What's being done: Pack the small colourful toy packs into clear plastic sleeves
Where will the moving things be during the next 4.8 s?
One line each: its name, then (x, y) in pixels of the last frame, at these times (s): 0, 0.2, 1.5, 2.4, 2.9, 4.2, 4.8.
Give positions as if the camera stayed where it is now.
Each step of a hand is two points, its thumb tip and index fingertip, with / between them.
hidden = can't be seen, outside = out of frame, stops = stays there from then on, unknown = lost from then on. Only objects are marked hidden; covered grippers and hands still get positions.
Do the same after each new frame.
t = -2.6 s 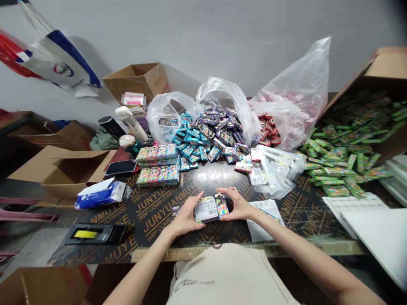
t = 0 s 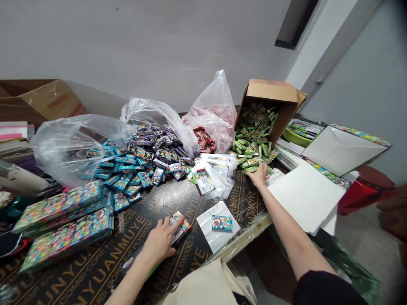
clear plastic sleeve with printed card: (164, 240) (164, 242) (148, 255) (141, 244) (162, 264) (171, 257) (170, 257)
green toy pack: (252, 169) (233, 173) (175, 231) (158, 212) hidden hidden hidden
left hand: (169, 248)/(183, 217) (171, 249)/(180, 221) (160, 267)/(151, 224) (160, 247)/(135, 217) (150, 233)/(155, 226) (162, 231)/(173, 223) (166, 229)/(172, 226)
right hand: (247, 171)/(259, 160) (231, 178)/(241, 161) (180, 248)/(174, 214) (163, 225)/(162, 194) (169, 216)/(173, 202) (199, 216)/(198, 215) (201, 218)/(199, 221)

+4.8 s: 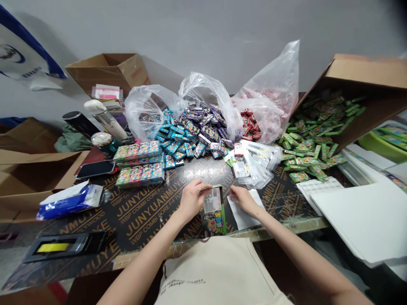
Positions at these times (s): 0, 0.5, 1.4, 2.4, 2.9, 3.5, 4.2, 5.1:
clear plastic sleeve with printed card: (214, 209) (212, 210) (214, 211) (203, 208) (189, 212) (192, 213) (194, 222) (138, 176)
left hand: (209, 190)/(214, 189) (206, 189)/(211, 188) (207, 191)/(208, 192) (193, 190)/(193, 188) (205, 226)/(211, 210) (202, 194)/(205, 191) (194, 199)/(194, 199) (158, 186)/(161, 177)
right hand: (234, 195)/(231, 197) (233, 197)/(231, 199) (230, 180)/(232, 182) (227, 182)/(227, 179) (235, 196)/(234, 197) (235, 189)/(235, 190) (196, 192)/(201, 193) (232, 172)/(240, 159)

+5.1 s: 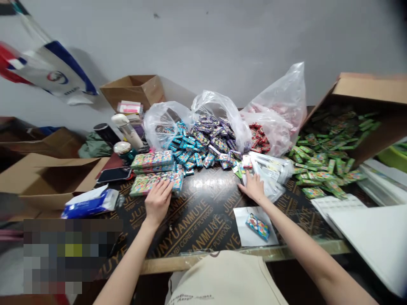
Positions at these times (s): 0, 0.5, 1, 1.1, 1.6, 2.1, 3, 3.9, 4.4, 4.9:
clear plastic sleeve with printed card: (248, 176) (247, 181) (202, 198) (207, 209) (211, 223) (213, 215) (218, 216) (225, 223) (216, 215) (185, 220)
left hand: (171, 194)/(175, 185) (173, 187)/(172, 180) (204, 188)/(213, 186) (209, 197)/(218, 194) (219, 211)/(225, 203) (213, 205)/(215, 210) (207, 192)/(214, 191) (219, 203)/(220, 205) (203, 195)/(203, 194) (169, 218)/(165, 212)
right hand: (242, 184)/(250, 171) (255, 186)/(251, 186) (211, 210)/(206, 194) (221, 194)/(219, 181) (220, 206)/(216, 189) (216, 200)/(214, 198) (224, 188)/(215, 193) (229, 198)/(227, 199) (223, 214)/(223, 196) (200, 167)/(194, 151)

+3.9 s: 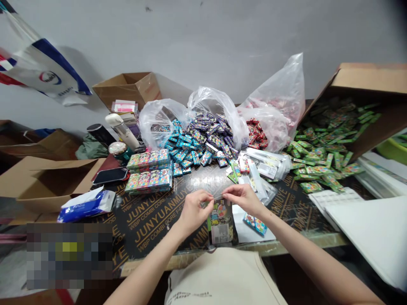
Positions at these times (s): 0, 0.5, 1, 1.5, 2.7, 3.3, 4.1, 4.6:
clear plastic sleeve with printed card: (220, 221) (211, 213) (181, 219) (178, 219) (186, 211) (188, 215) (178, 221) (178, 221)
blue toy pack: hidden hidden (194, 157) (195, 187) (195, 208) hidden hidden hidden
purple toy pack: hidden hidden hidden hidden hidden (217, 163) (201, 191) (208, 207)
left hand: (214, 201)/(215, 203) (198, 194)/(198, 193) (165, 218)/(161, 212) (191, 186)/(196, 188) (196, 222)/(193, 191) (198, 227)/(197, 198) (206, 197)/(204, 193) (208, 208)/(206, 214)
right hand: (224, 196)/(222, 196) (219, 212)/(219, 194) (197, 165)/(189, 150) (202, 193)/(201, 182) (210, 212)/(206, 191) (211, 172)/(213, 159) (213, 195)/(211, 182) (213, 223)/(206, 192)

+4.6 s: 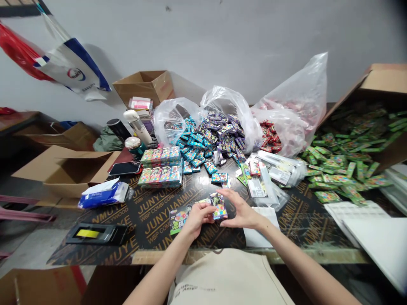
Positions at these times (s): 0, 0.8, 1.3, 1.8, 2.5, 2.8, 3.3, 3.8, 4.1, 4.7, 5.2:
clear plastic sleeve with printed card: (188, 218) (203, 210) (204, 216) (210, 208) (209, 210) (206, 210) (202, 208) (211, 206) (213, 212) (208, 204) (202, 207)
red toy pack: (254, 167) (254, 167) (254, 166) (232, 194) (233, 202) (229, 205) (226, 206) (241, 204) (234, 208) hidden hidden
green toy pack: hidden hidden hidden hidden hidden hidden hidden hidden hidden (330, 180) (267, 193)
left hand: (218, 208)/(216, 214) (208, 224)/(206, 192) (211, 231)/(216, 201) (218, 222)/(208, 186) (217, 224)/(210, 189) (212, 225)/(207, 190) (209, 222)/(207, 189) (214, 219)/(210, 186) (217, 228)/(214, 191) (213, 211)/(208, 185) (208, 216)/(205, 191)
right hand: (223, 224)/(217, 192) (226, 227)/(224, 193) (253, 175)/(246, 156) (232, 208)/(229, 181) (234, 217)/(231, 188) (233, 218)/(227, 193) (232, 220)/(229, 191) (242, 221)/(239, 186) (238, 226)/(232, 190) (311, 183)/(334, 174) (265, 202)/(269, 185)

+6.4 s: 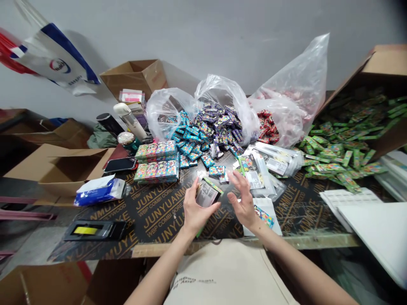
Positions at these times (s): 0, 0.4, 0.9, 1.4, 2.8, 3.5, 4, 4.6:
clear plastic sleeve with printed card: (205, 199) (219, 213) (222, 214) (222, 214) (222, 214) (222, 217) (202, 213) (194, 216)
left hand: (218, 202)/(198, 177) (208, 189)/(212, 190) (219, 190)/(216, 189) (218, 195)/(217, 197) (221, 194)/(218, 197) (222, 195)/(215, 199) (192, 197)/(187, 198) (217, 228)/(223, 207)
right hand: (226, 194)/(230, 174) (223, 185)/(222, 179) (227, 189)/(225, 187) (243, 187)/(234, 183) (251, 195)/(252, 196) (219, 194)/(223, 193) (255, 195)/(254, 194) (257, 199)/(256, 201)

